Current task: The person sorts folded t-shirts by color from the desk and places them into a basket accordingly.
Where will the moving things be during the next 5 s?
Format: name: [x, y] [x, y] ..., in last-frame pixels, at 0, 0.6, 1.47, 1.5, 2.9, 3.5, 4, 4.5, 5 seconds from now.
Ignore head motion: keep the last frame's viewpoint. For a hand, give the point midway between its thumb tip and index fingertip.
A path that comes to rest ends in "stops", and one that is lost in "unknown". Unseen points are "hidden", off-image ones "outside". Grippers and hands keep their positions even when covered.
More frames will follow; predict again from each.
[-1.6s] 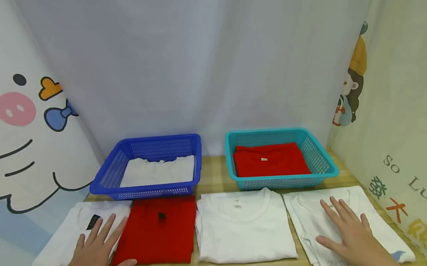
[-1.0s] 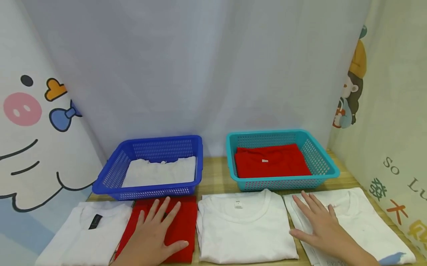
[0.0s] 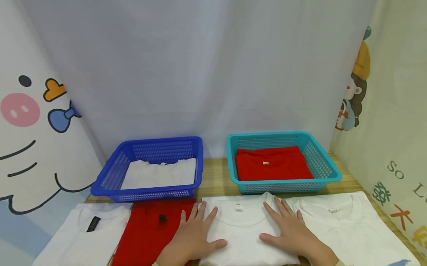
plain white folded t-shirt: [245, 231] [245, 231] [248, 233] [248, 233] [249, 227] [241, 215] [217, 198] [182, 175] [159, 165]
left hand: [219, 219] [224, 223] [220, 224] [220, 224] [215, 209] [203, 198] [183, 184] [154, 162] [136, 152]
right hand: [256, 213] [253, 218] [262, 217] [262, 218] [269, 209] [265, 195] [241, 180] [208, 162] [183, 152]

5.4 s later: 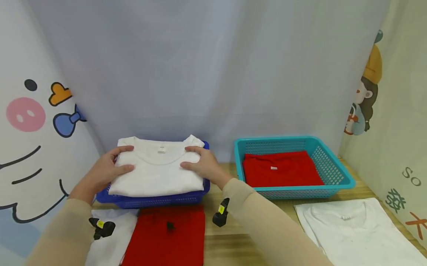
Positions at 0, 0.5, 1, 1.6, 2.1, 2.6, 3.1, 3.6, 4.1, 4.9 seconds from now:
plain white folded t-shirt: [158, 168] [156, 167] [157, 171] [157, 176] [159, 180] stops
red folded t-shirt with black tag: [167, 239] [167, 239] [167, 239] [167, 239] [167, 239] [167, 239] [167, 239] [167, 239] [171, 242] [206, 244]
left hand: [137, 155] [137, 156] [139, 160] [140, 163] [136, 164] [142, 185] [159, 219] [161, 230] [163, 233] [198, 235]
right hand: [182, 155] [179, 157] [177, 160] [175, 162] [177, 164] [191, 181] [194, 221] [181, 231] unknown

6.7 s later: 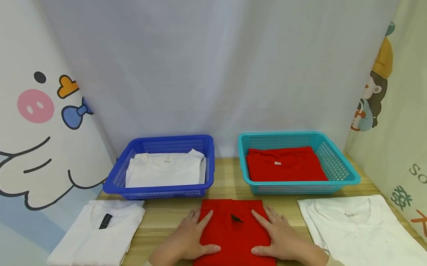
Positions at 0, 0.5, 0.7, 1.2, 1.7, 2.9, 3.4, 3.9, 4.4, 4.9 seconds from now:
red folded t-shirt with black tag: [236, 233] [236, 233] [235, 233] [237, 232] [241, 228] [275, 169] [286, 152] [288, 157] [287, 160] [287, 163]
left hand: [214, 223] [217, 225] [217, 226] [217, 219] [217, 212] [248, 159] [259, 142] [266, 146] stops
right hand: [247, 223] [244, 227] [243, 227] [245, 218] [254, 216] [285, 157] [293, 139] [295, 144] [293, 147] [290, 151]

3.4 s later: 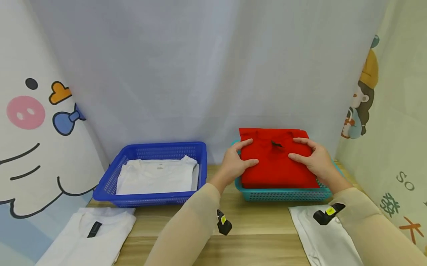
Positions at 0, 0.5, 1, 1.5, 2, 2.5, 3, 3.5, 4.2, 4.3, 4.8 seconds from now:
red folded t-shirt with black tag: [277, 159] [280, 163] [279, 166] [279, 169] [278, 172] stops
left hand: [251, 149] [258, 152] [258, 154] [258, 155] [258, 156] [261, 157] [263, 155] [260, 176] [297, 250] [304, 255] [320, 255]
right hand: [284, 145] [286, 150] [284, 154] [282, 157] [281, 157] [280, 158] [281, 155] [290, 165] [339, 204] [343, 208] [339, 219]

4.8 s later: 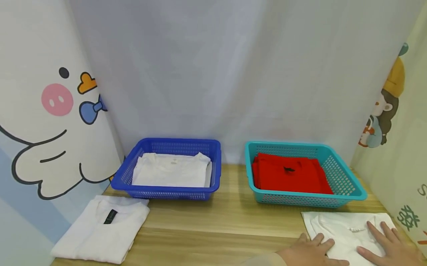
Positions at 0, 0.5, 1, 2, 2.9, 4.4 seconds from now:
white folded t-shirt with blue print: [359, 246] [355, 247] [336, 250] [272, 247] [250, 242] [248, 245]
left hand: [333, 262] [323, 264] [298, 264] [229, 256] [214, 234] [213, 232]
right hand: [353, 228] [343, 228] [323, 230] [256, 224] [247, 222] [253, 230]

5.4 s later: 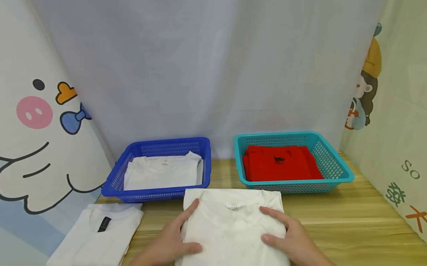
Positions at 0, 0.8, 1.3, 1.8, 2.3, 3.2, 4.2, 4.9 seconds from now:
white folded t-shirt with blue print: [234, 233] [211, 209] [177, 174] [163, 158] [159, 161] [160, 167] [161, 171] [164, 170]
left hand: [198, 214] [182, 191] [156, 160] [143, 146] [143, 149] [145, 157] [145, 161] [140, 199]
right hand: [255, 216] [232, 184] [200, 155] [185, 143] [180, 145] [175, 154] [176, 156] [189, 197]

